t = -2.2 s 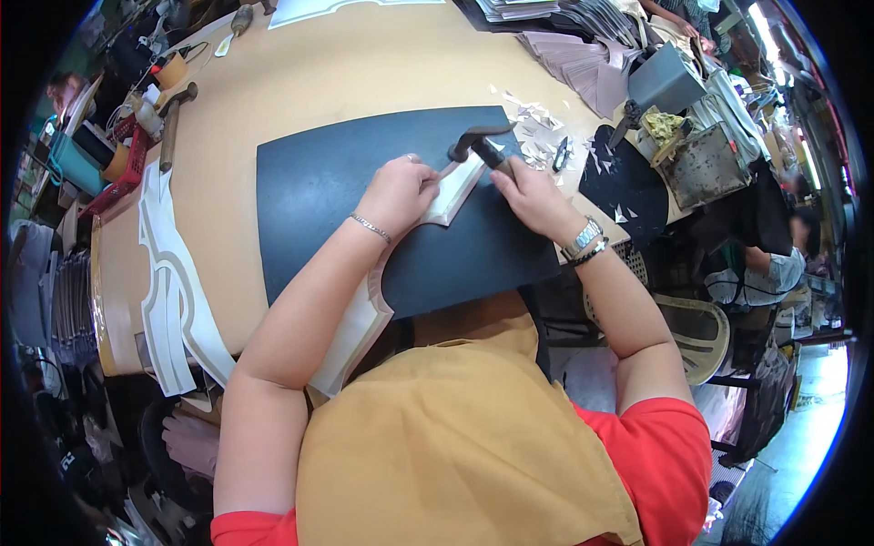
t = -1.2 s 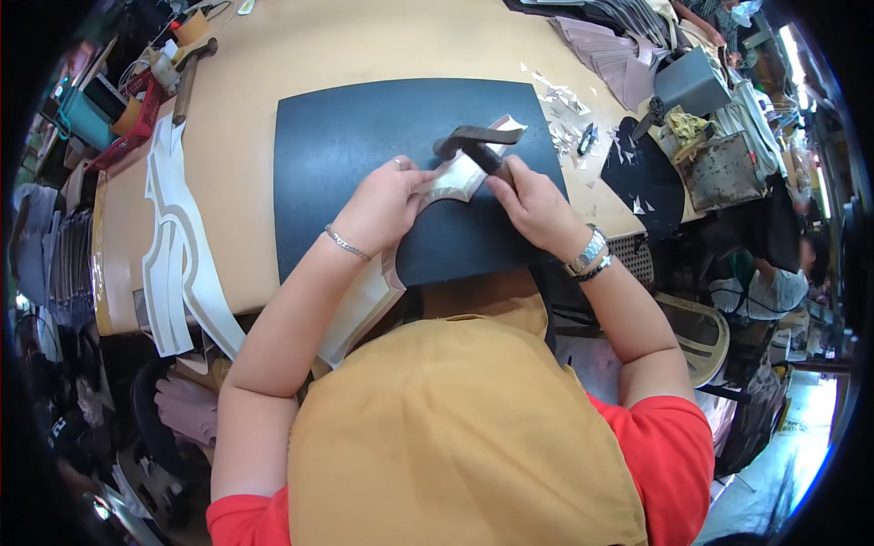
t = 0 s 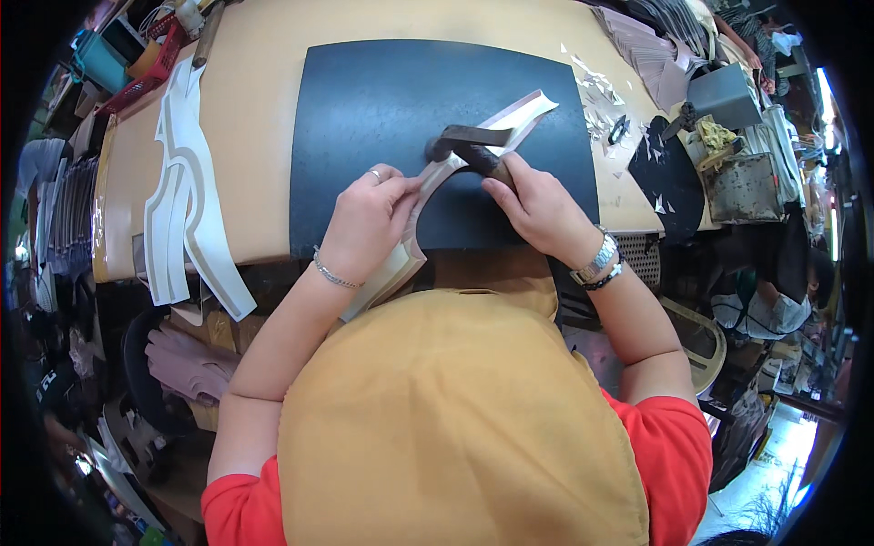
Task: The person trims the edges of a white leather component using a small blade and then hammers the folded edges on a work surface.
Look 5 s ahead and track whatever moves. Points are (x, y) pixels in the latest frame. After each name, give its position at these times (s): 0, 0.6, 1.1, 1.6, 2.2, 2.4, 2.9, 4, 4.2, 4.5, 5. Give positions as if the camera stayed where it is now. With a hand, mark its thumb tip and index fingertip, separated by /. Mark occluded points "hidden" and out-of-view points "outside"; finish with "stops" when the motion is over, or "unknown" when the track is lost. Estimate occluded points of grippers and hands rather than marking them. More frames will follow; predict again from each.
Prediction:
dark-headed cobbler's hammer: (483, 161) (497, 145) (513, 123) (503, 126) (483, 144) (478, 155) (469, 161) (463, 169) (467, 174) (458, 187) (453, 194)
pink and white leather piece with folded edges: (432, 179) (441, 166) (468, 140) (464, 138) (459, 148) (455, 151) (450, 155) (463, 132) stops
left hand: (412, 195)/(419, 176) (421, 184)/(426, 171) (441, 152)/(447, 140) (432, 163)/(439, 149) (419, 186)/(427, 169) (413, 195)/(422, 174) (402, 214)/(412, 194) (409, 204)/(416, 187) (401, 216)/(408, 199) (393, 229)/(400, 212) (387, 234)/(392, 215)
right hand: (491, 173)/(508, 170) (494, 169)/(512, 165) (513, 140)/(529, 143) (503, 147)/(521, 146) (488, 162)/(507, 160) (483, 169)/(504, 165) (475, 185)/(496, 179) (472, 186)/(496, 180) (470, 194)/(493, 185) (466, 200)/(489, 191) (462, 206)/(481, 194)

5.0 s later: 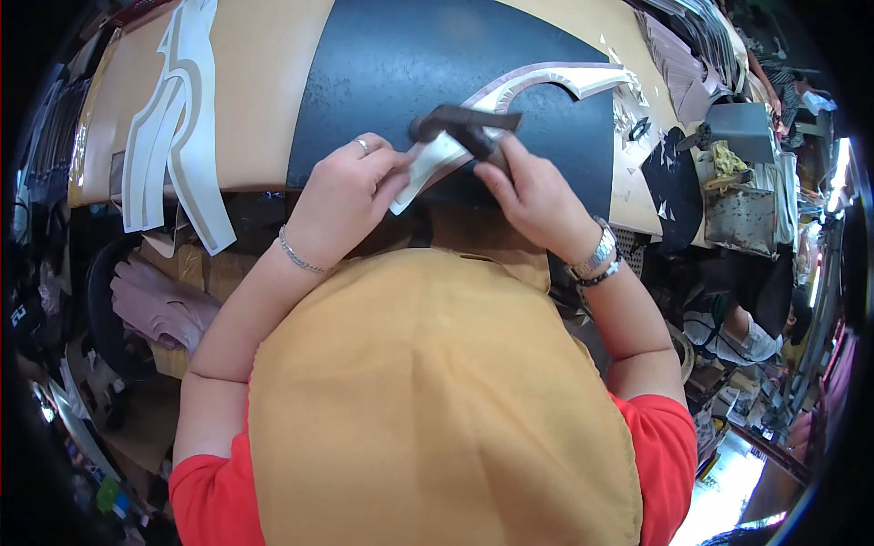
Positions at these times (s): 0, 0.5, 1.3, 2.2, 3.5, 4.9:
dark-headed cobbler's hammer: (481, 146) (467, 167) (438, 188) (661, 191) (662, 199) (662, 199)
pink and white leather piece with folded edges: (503, 89) (498, 93) (525, 79) (502, 85) (454, 70) (468, 103)
left hand: (398, 176)/(408, 157) (379, 186)/(387, 172) (319, 178)/(325, 170) (353, 134)/(347, 98) (328, 127)/(323, 105) (247, 66)/(245, 52)
right hand: (484, 161)/(505, 154) (468, 182)/(487, 167) (441, 215)/(457, 195) (656, 198)/(667, 195) (535, 8)/outside (627, 132)/(631, 121)

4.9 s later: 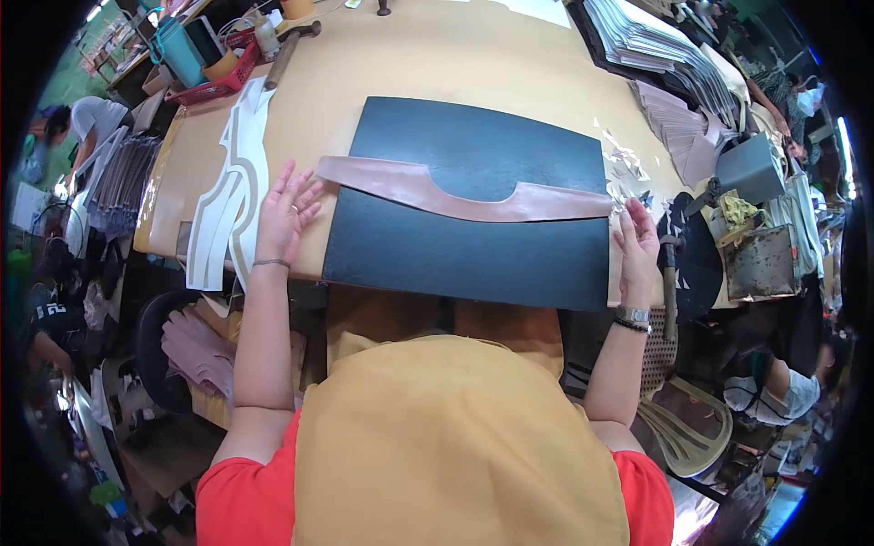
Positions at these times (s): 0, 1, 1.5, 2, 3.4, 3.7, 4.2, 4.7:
pink and white leather piece with folded edges: (471, 210) (468, 211) (471, 185) (471, 189) (212, 392) (198, 378) (198, 378) hidden
left hand: (294, 175)/(293, 160) (318, 174)/(317, 169) (295, 179)/(300, 170) (367, 175)/(370, 165) (218, 367)/(205, 360) (226, 343)/(200, 340) (267, 213)/(238, 202) (246, 170)/(241, 164)
right hand: (625, 212)/(630, 201) (604, 210)/(609, 199) (633, 212)/(632, 206) (626, 215)/(623, 207) (507, 246)/(496, 249) (506, 249)/(495, 250) (503, 253)/(492, 250) (498, 251)/(490, 251)

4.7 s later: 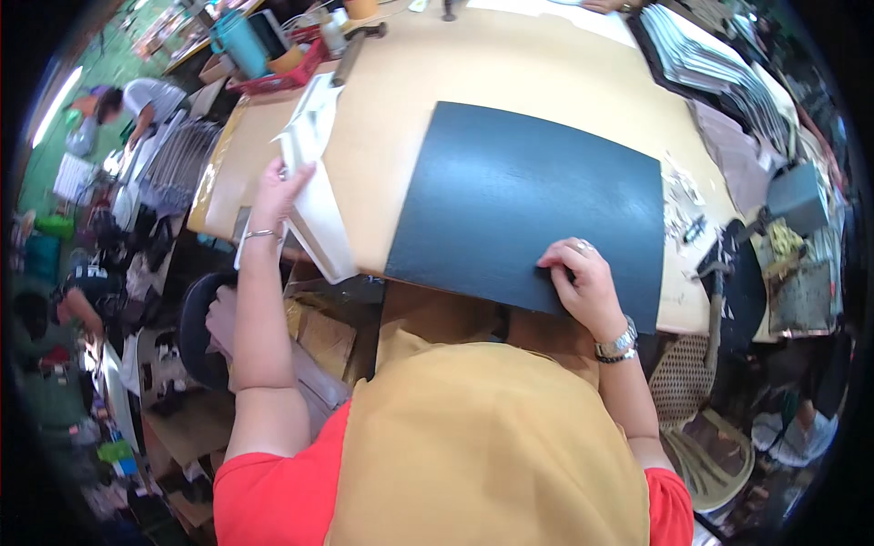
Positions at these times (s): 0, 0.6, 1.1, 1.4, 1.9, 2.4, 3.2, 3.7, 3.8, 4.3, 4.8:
white leather piece with taped curved edge: (306, 161) (501, 201) (508, 188) (463, 147) (485, 168) (490, 169) (489, 165) (497, 270) (501, 270) stops
small black thread snips: (694, 229) (694, 229) (710, 246) (675, 257) (557, 268) (555, 252) (568, 235) (574, 257) (558, 255) (555, 251) (552, 248)
left hand: (314, 162)/(308, 155) (486, 232)/(490, 217) (470, 163)/(488, 134) (462, 172)/(454, 159) (504, 216)/(494, 178) (510, 223)/(501, 182) (516, 226)/(509, 184) (490, 203)/(498, 190) (499, 214)/(504, 200) (503, 218)/(501, 201) (507, 223)/(508, 209)
right hand: (559, 263)/(551, 262) (670, 217)/(688, 213) (714, 237)/(710, 225) (683, 238)/(664, 230) (555, 248)/(530, 269) (549, 241)/(533, 272) (552, 239)/(531, 257) (573, 236)/(543, 261) (558, 238)/(531, 262) (547, 238)/(526, 262) (547, 233)/(520, 254)

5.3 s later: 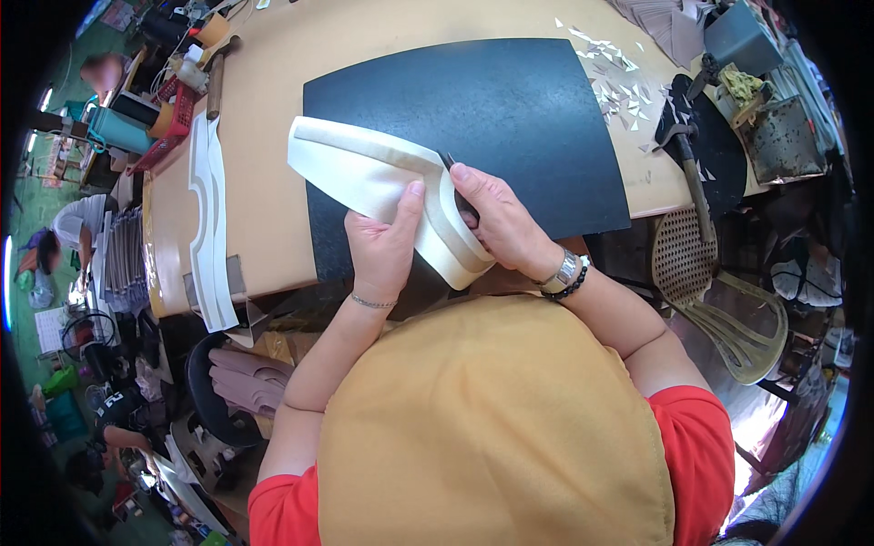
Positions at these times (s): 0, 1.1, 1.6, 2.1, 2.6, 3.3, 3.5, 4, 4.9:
white leather piece with taped curved edge: (440, 238) (299, 148) (397, 162) (398, 173) (397, 172) (398, 171) (399, 170) (400, 169) (384, 239)
small black thread snips: (456, 177) (492, 165) (536, 129) (443, 232) (454, 232) (447, 224) (444, 223) (441, 217) (478, 240)
left hand: (416, 186)/(412, 169) (296, 193)/(295, 153) (396, 206)/(388, 166) (399, 215)/(389, 170) (398, 216)/(389, 174) (398, 217)/(387, 174) (402, 218)/(394, 174) (403, 221)/(395, 177) (394, 203)/(400, 171)
right hand: (458, 164)/(428, 193) (507, 168)/(492, 149) (541, 134)/(523, 142) (444, 222)/(444, 260) (449, 218)/(459, 256) (445, 207)/(455, 247) (442, 208)/(453, 248) (445, 201)/(454, 240) (474, 211)/(468, 251)

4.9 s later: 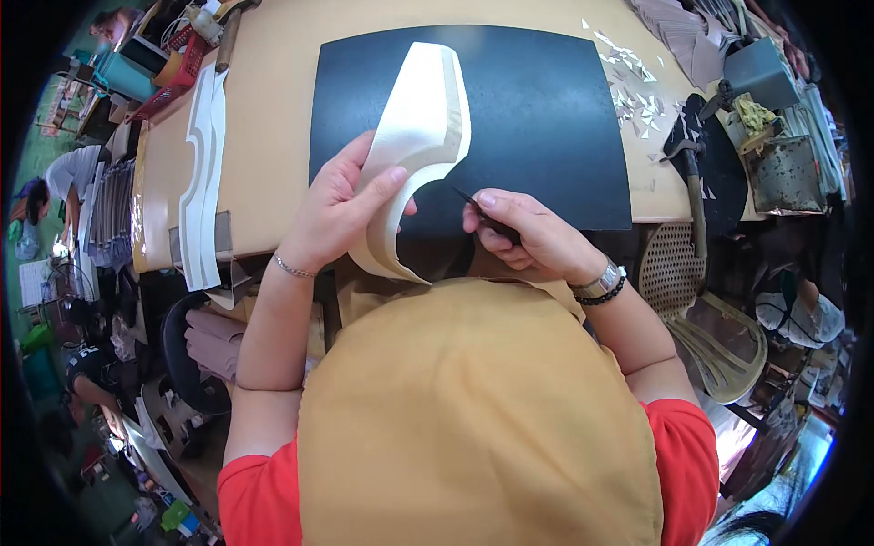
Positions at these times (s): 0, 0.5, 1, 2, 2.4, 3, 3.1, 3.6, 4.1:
white leather piece with taped curved edge: (386, 205) (390, 214) (393, 211) (404, 216) (404, 218) (407, 166) (410, 166) (436, 166) (442, 172)
small black thread snips: (486, 216) (464, 207) (472, 214) (461, 211) (456, 215) (643, 85) (641, 88) (620, 84) (620, 84)
left hand: (404, 169)/(413, 138) (411, 183)/(421, 152) (401, 178)/(416, 142) (416, 186)/(428, 148) (416, 181)/(427, 145) (343, 162)/(355, 151) (380, 193)/(398, 187) (507, 130)/(497, 101) (517, 124)/(522, 114)
right hand: (483, 187)/(471, 228) (460, 186)/(460, 230) (465, 192)/(466, 234) (458, 198)/(465, 238) (452, 200)/(462, 240) (638, 86)/(639, 90) (644, 87)/(651, 83) (560, 128)/(552, 104) (559, 129)/(547, 116)

